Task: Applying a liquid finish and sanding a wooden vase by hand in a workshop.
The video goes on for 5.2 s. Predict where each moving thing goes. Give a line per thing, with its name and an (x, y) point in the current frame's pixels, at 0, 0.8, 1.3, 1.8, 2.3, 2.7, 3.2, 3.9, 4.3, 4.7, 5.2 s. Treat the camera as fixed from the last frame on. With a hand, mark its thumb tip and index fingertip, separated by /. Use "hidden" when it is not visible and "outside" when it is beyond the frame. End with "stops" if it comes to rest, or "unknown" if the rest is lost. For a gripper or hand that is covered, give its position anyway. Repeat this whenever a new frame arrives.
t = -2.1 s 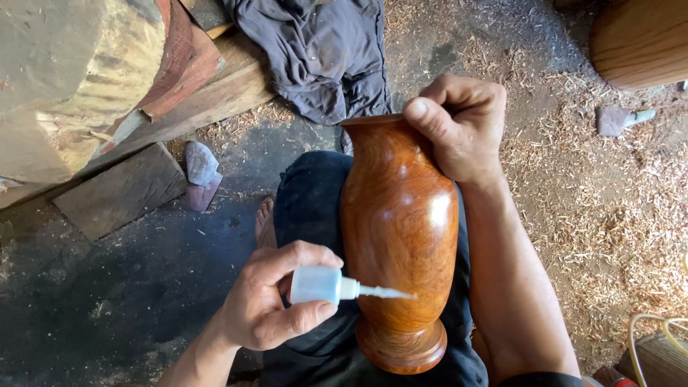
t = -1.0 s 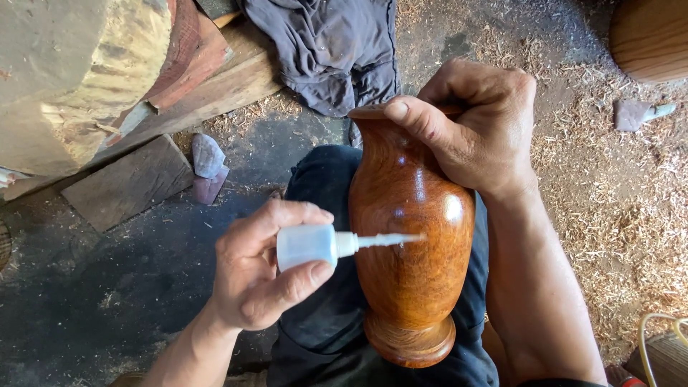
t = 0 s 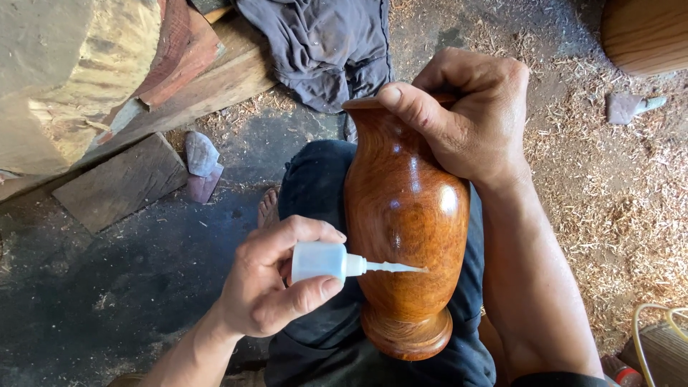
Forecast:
polished wooden vase: (405, 225) (406, 223) (397, 217) (409, 206) (390, 220) (393, 219) (393, 220) (392, 218) (392, 216) (394, 215) (396, 210)
small white glue bottle with nozzle: (327, 263) (322, 264) (250, 243) (263, 248) (275, 238) (283, 224) (282, 219) (293, 245) (290, 231) (290, 227) (291, 235)
left hand: (331, 287)/(339, 250) (326, 285)/(334, 245) (225, 249)/(256, 219) (240, 257)/(268, 222) (264, 263)/(282, 210) (286, 244)/(294, 200) (291, 238)/(294, 196) (302, 262)/(308, 226) (296, 247)/(304, 211) (298, 242)/(303, 207) (299, 249)/(307, 216)
right hand: (386, 91)/(413, 104) (384, 90)/(411, 95) (399, 116)/(420, 99) (388, 93)/(425, 48) (366, 92)/(398, 88) (382, 91)/(414, 85) (382, 89)/(414, 83) (387, 81)/(416, 82) (388, 78)/(417, 82) (390, 74)/(415, 80) (394, 64)/(418, 71)

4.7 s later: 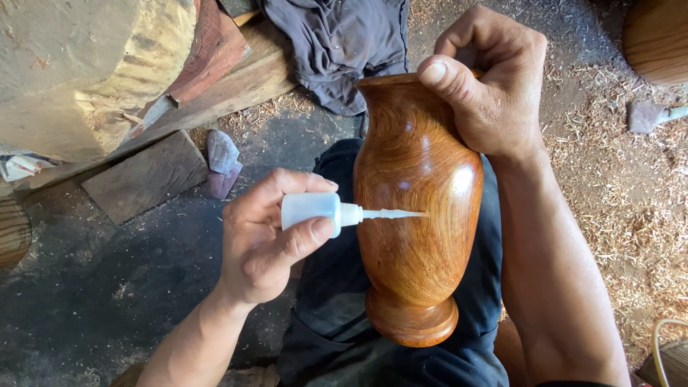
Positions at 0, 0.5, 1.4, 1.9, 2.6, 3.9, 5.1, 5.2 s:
small white glue bottle with nozzle: (318, 214) (320, 222) (327, 231) (333, 250) (325, 213) (300, 239) (323, 210) (325, 207)
left hand: (326, 228)/(331, 196) (328, 235)/(335, 204) (336, 247)/(340, 214) (340, 266)/(348, 234) (331, 225)/(340, 198) (293, 252)/(310, 209) (331, 226)/(331, 188) (332, 223)/(333, 187)
right hand: (419, 70)/(442, 76) (423, 61)/(445, 69) (434, 51)/(443, 66) (433, 48)/(444, 65) (421, 61)/(437, 73) (470, 100)/(470, 93) stops

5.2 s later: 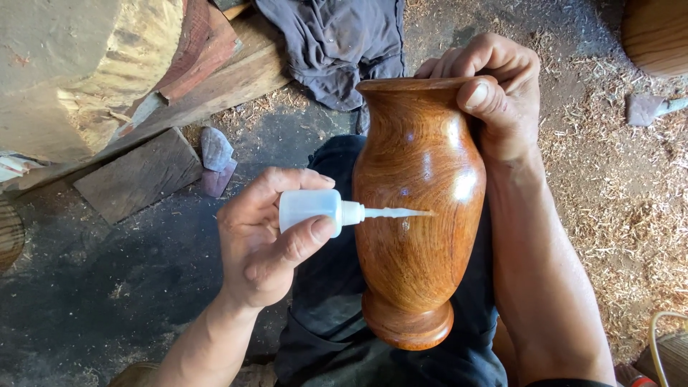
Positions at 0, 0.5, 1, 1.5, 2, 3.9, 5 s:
polished wooden vase: (419, 211) (417, 210) (416, 210) (422, 202) (417, 208) (495, 219) (453, 313)
small white glue bottle with nozzle: (318, 213) (317, 237) (311, 240) (281, 251) (285, 237) (228, 241) (228, 241)
pale grey sandpaper sheet: (215, 148) (215, 148) (215, 148) hidden hidden (232, 170) (547, 343)
small purple sandpaper piece: (216, 180) (216, 180) (216, 180) hidden hidden (239, 193) (282, 181)
left hand: (326, 229)/(327, 192) (324, 253)/(328, 220) (316, 257)/(325, 222) (275, 265)/(290, 224) (279, 254)/(292, 210) (229, 192)/(215, 188) (494, 227)/(473, 171)
right hand: (462, 101)/(463, 94) (465, 99)/(464, 95) (452, 97)/(459, 90) (377, 78)/(446, 61) (496, 38)/(462, 67) (546, 129)/(547, 136) (518, 313)/(542, 303)

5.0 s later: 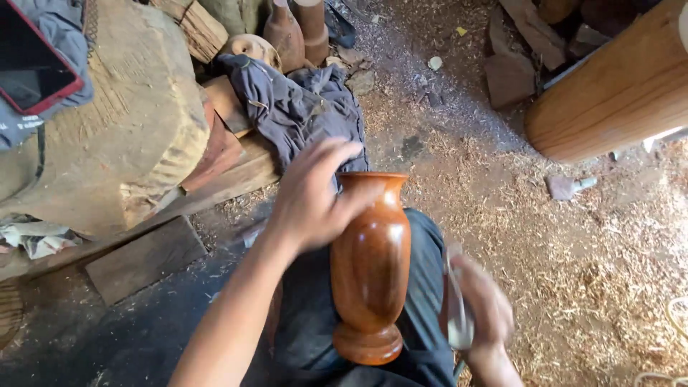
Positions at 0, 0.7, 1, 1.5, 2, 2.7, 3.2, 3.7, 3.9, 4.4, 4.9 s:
polished wooden vase: (371, 267) (365, 262) (360, 254) (357, 257) (358, 253) (359, 253) (364, 248) (363, 249) (364, 251) (359, 252) (361, 259)
pale grey sandpaper sheet: (457, 301) (383, 259) (362, 312) (375, 226) (362, 286) (369, 265) (367, 224) (364, 291) (365, 228) (366, 290) (371, 230)
left hand: (382, 196)/(373, 170) (377, 175)/(364, 183) (373, 171)/(354, 184) (375, 171)/(355, 182) (368, 171)/(351, 181) (372, 169)/(356, 182) (371, 171)/(358, 180) (374, 173)/(358, 184) (375, 173)/(357, 184) (370, 172)/(353, 186) (366, 175)/(354, 186)
right hand: (436, 284)/(446, 267) (381, 277)/(375, 244) (365, 312)/(363, 290) (368, 260)/(368, 225) (369, 310)/(362, 282) (380, 280)/(371, 252) (374, 263)/(370, 227) (368, 304)/(366, 276) (373, 268)/(358, 238) (370, 293)/(364, 265) (370, 270)/(363, 234)

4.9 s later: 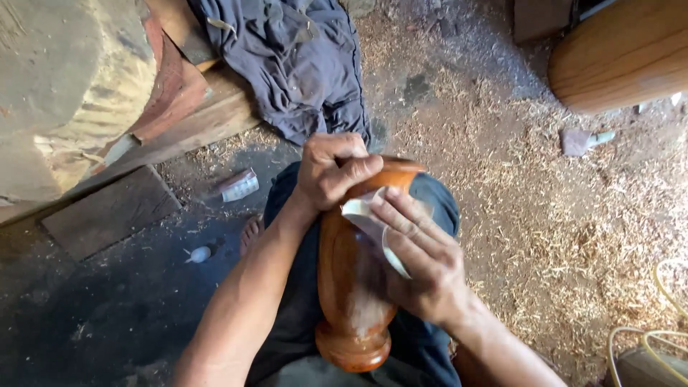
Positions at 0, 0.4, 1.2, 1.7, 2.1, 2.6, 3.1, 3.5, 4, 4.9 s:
polished wooden vase: (361, 263) (366, 261) (386, 258) (372, 250) (371, 252) (373, 256) (374, 251) stops
small white glue bottle with nozzle: (199, 255) (199, 255) (199, 255) (200, 245) (207, 236) (280, 233) (304, 212) (316, 228) (325, 226) (316, 221)
pale grey sandpaper sheet: (374, 229) (396, 206) (407, 110) (394, 115) (398, 126) stops
left hand: (371, 163)/(356, 174) (368, 158)/(364, 167) (222, 270)/(190, 259) (214, 252)/(197, 249) (246, 287)/(241, 241) (306, 306)/(303, 261) (309, 296)/(305, 254) (314, 304)/(310, 267) (315, 302)/(311, 267) (319, 295)/(314, 265)
right hand: (370, 273)/(365, 235) (409, 214)/(404, 198) (438, 137)/(437, 135) (430, 122)/(412, 150) (436, 140)/(422, 176) (434, 145)/(421, 179) (423, 141)/(418, 180) stops

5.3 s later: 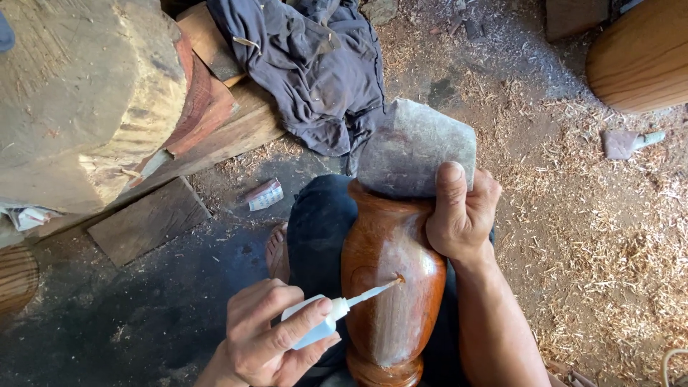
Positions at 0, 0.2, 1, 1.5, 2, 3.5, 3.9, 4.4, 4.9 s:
small white glue bottle with nozzle: (314, 319) (310, 318) (312, 310) (319, 307) (311, 290) (315, 302) (315, 304) (325, 330) (329, 338)
pale grey sandpaper sheet: (415, 149) (415, 148) (418, 146) (417, 143) (404, 132) (403, 129) stops
left hand: (331, 329)/(328, 303) (331, 328)/(326, 302) (331, 321)/(325, 295) (335, 319)/(338, 297) (328, 303)/(330, 282) (326, 313)/(337, 297) (325, 315)/(338, 301) (332, 340)/(348, 325) (337, 350)/(349, 332)
right hand: (449, 168)/(444, 209) (450, 167)/(444, 205) (452, 166)/(447, 205) (453, 161)/(445, 198) (439, 143)/(430, 181) (435, 134)/(433, 174) (437, 134)/(436, 176) (433, 127)/(421, 157) (430, 124)/(412, 146)

